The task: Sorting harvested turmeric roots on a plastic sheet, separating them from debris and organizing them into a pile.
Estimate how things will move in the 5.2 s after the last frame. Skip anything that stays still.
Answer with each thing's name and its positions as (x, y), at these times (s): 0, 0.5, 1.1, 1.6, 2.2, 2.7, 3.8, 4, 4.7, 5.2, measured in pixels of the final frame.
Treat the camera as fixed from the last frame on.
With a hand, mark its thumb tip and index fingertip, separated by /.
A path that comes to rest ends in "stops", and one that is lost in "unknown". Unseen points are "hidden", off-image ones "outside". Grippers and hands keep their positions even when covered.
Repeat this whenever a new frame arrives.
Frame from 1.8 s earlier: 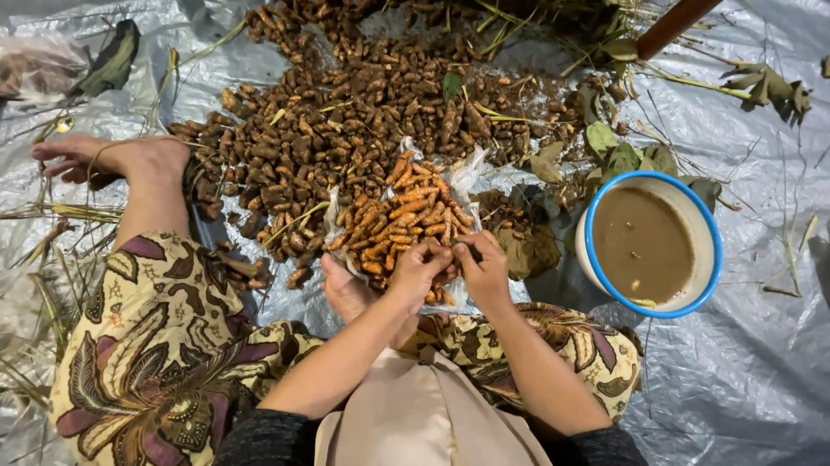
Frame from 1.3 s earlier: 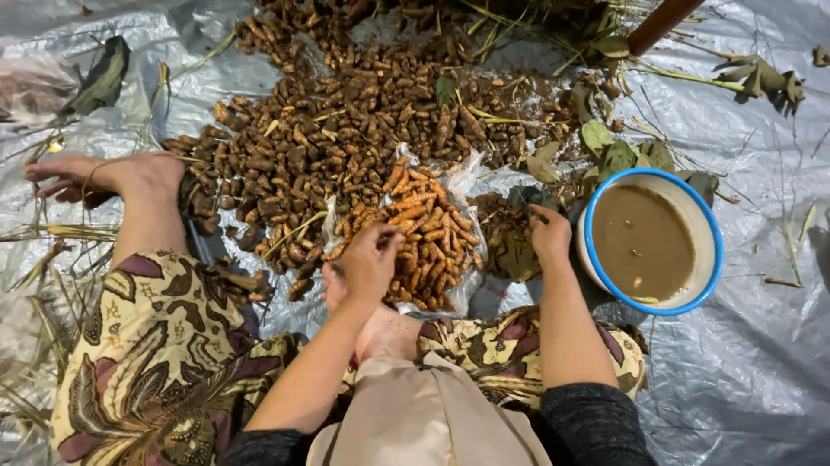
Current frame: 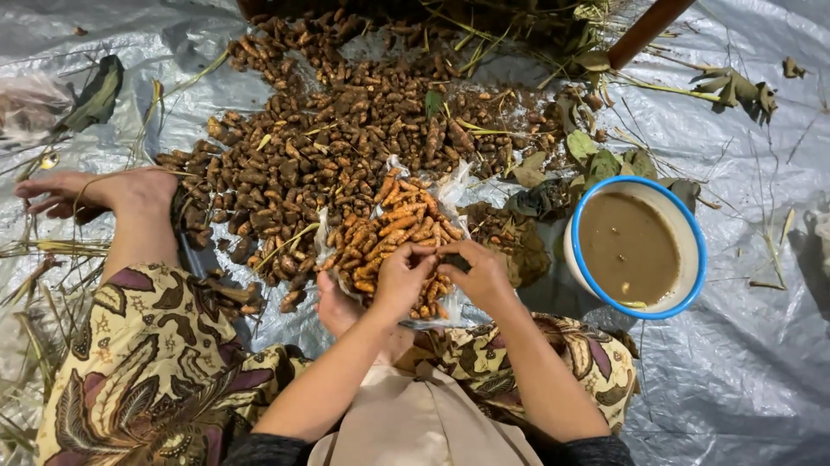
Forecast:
left hand: (433, 262)/(433, 253) (434, 254)/(434, 255) (397, 258)/(392, 245) (365, 252)/(366, 247) (463, 255)/(461, 235) (429, 234)/(434, 233) (423, 245)/(420, 254) (423, 248)/(420, 252) (438, 265)/(426, 250) (397, 243)/(408, 228)
right hand: (439, 269)/(440, 253) (448, 243)/(441, 249) (487, 236)/(485, 230) (492, 244)/(504, 238) (466, 245)/(465, 236) (508, 222)/(531, 199) (436, 246)/(429, 238) (434, 249)/(428, 241) (442, 249)/(441, 250) (503, 246)/(508, 243)

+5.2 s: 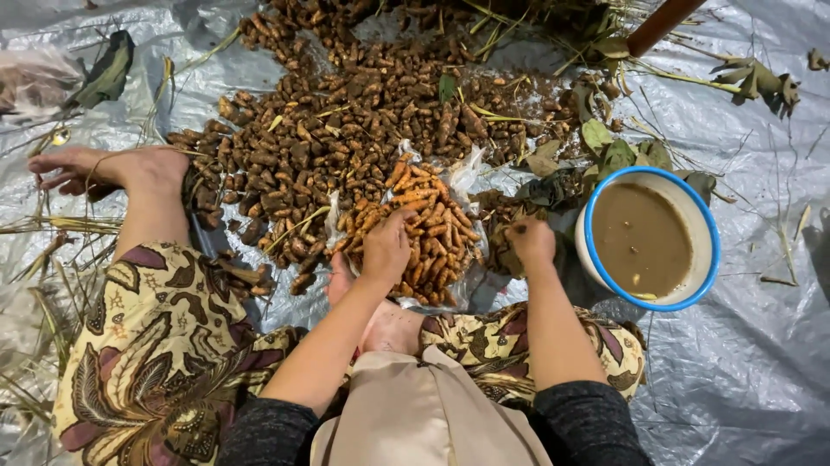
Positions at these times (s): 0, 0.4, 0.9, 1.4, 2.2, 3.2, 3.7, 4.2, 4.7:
dark crumpled leaf wad: hidden hidden hidden hidden hidden hidden (608, 259) (586, 249) (516, 148)
left hand: (402, 226)/(414, 210) (368, 238)/(379, 224) (368, 251)/(372, 241) (442, 257)/(447, 248) (448, 267)/(442, 261) (413, 230)/(413, 224) (275, 194)/(271, 182) (127, 164)/(88, 168) (395, 130)/(437, 151)
right hand: (509, 234)/(514, 231) (515, 232)/(524, 227) (540, 217)/(533, 223) (448, 256)/(446, 256) (460, 245)/(452, 251) (477, 235)/(475, 225) (626, 239)/(624, 223) (597, 236)/(596, 211) (515, 142)/(518, 106)

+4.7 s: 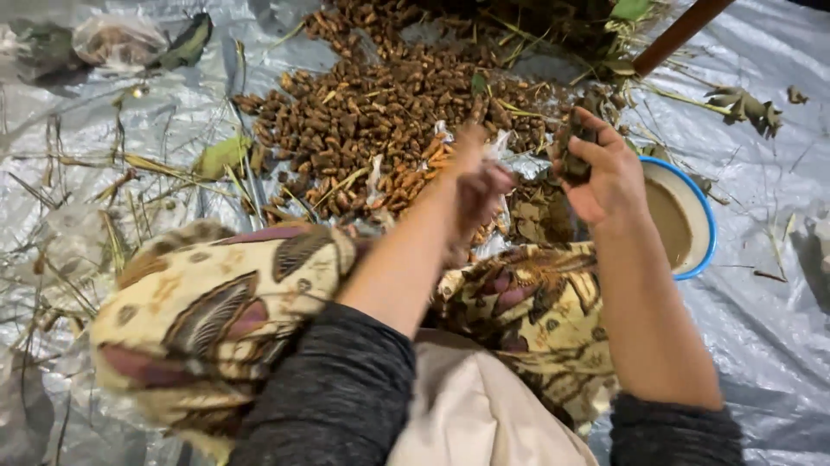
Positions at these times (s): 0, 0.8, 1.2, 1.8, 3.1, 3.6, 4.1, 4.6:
left hand: (465, 123)/(493, 149) (459, 248)/(478, 211) (473, 194)/(475, 180) (465, 175)/(458, 163) (456, 196)/(457, 192) (457, 193)/(454, 183) (455, 190)/(453, 186) (462, 195)/(455, 186)
right hand: (576, 142)/(582, 112) (536, 210)/(539, 210) (531, 214)/(539, 211) (481, 172)/(473, 175) (475, 183)/(473, 189) (467, 175)/(466, 179) stops

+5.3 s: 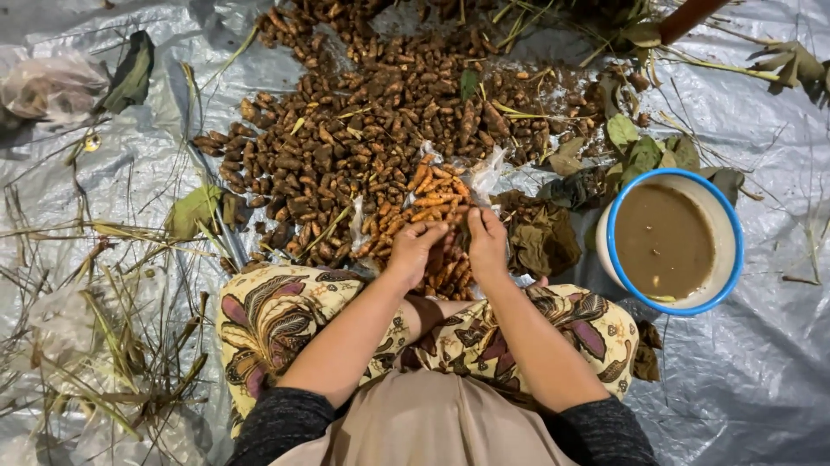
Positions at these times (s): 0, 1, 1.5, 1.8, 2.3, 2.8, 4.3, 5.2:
dark crumpled leaf wad: hidden (470, 231) (479, 205) (491, 201) (473, 197) (467, 199) (463, 205) (460, 207)
left hand: (443, 227)/(441, 227) (455, 244)/(449, 233) (356, 180)/(360, 174) (326, 155)/(326, 151) (360, 153)/(359, 148) (374, 137)/(373, 132) (359, 102)/(363, 108) (380, 121)/(375, 119)
right hand: (478, 207)/(465, 222) (461, 236)/(467, 228) (456, 209)/(457, 212) (474, 200)/(473, 198) (461, 198)/(458, 197) (456, 199)/(457, 199) (454, 203)/(454, 198) (448, 204)/(452, 200)

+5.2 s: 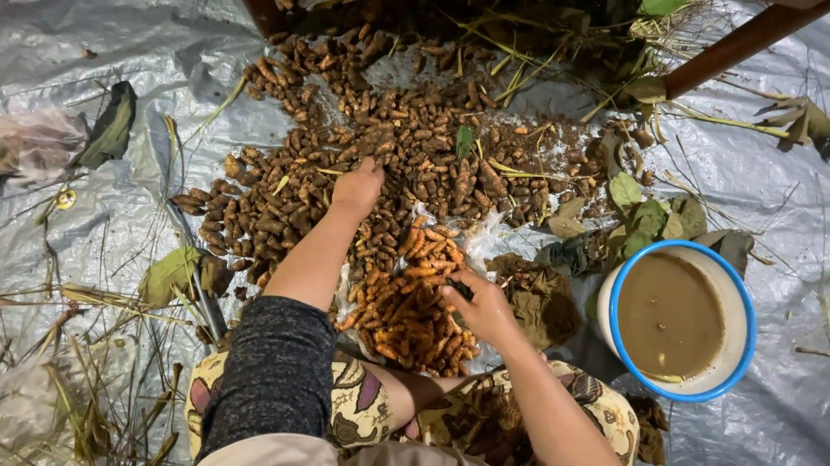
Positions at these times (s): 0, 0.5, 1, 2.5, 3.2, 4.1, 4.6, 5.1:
dark crumpled leaf wad: (460, 290) (458, 289) (458, 289) (470, 279) (426, 320) hidden hidden hidden
handful of small muddy turmeric roots: hidden hidden hidden (318, 199) (387, 320) (421, 360) (555, 323) (645, 325)
left hand: (376, 183)/(372, 180) (368, 188)/(385, 181) (364, 172)/(353, 161) (330, 198)/(317, 197) (372, 285)/(378, 298) (408, 369)/(399, 282) (294, 272)/(272, 232) (312, 283)/(309, 275)
right hand: (446, 288)/(451, 280) (444, 291)/(447, 282) (446, 288)/(447, 280) (456, 283)/(454, 265) (408, 320)/(404, 294) (424, 334)/(418, 307) (546, 331)/(552, 304) (644, 306)/(641, 309)

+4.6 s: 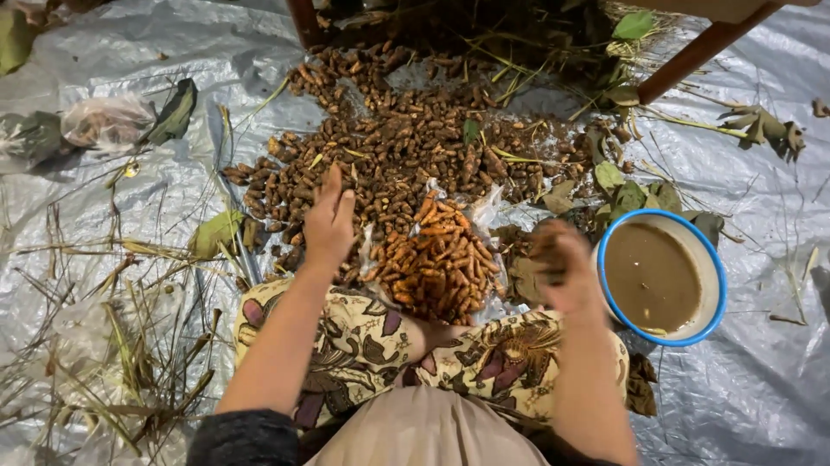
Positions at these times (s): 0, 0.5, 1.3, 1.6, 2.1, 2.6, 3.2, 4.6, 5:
handful of small muddy turmeric roots: (550, 252) (627, 278) (430, 200) hidden hidden hidden hidden hidden hidden
left hand: (349, 191)/(334, 163) (347, 231)/(343, 229) (426, 257)/(423, 265) (446, 326)/(445, 341) (448, 333)/(447, 340) (447, 333)/(452, 338) (448, 337)/(449, 345) (446, 331)/(446, 339) (445, 331)/(451, 336)
right hand: (543, 259)/(547, 237) (626, 261)/(624, 266) (426, 204)/(420, 194) (405, 211)/(419, 208) (382, 187)/(387, 175) (356, 196)/(346, 198) (346, 188)/(354, 181) (332, 187)/(338, 195) (323, 252)/(325, 238)

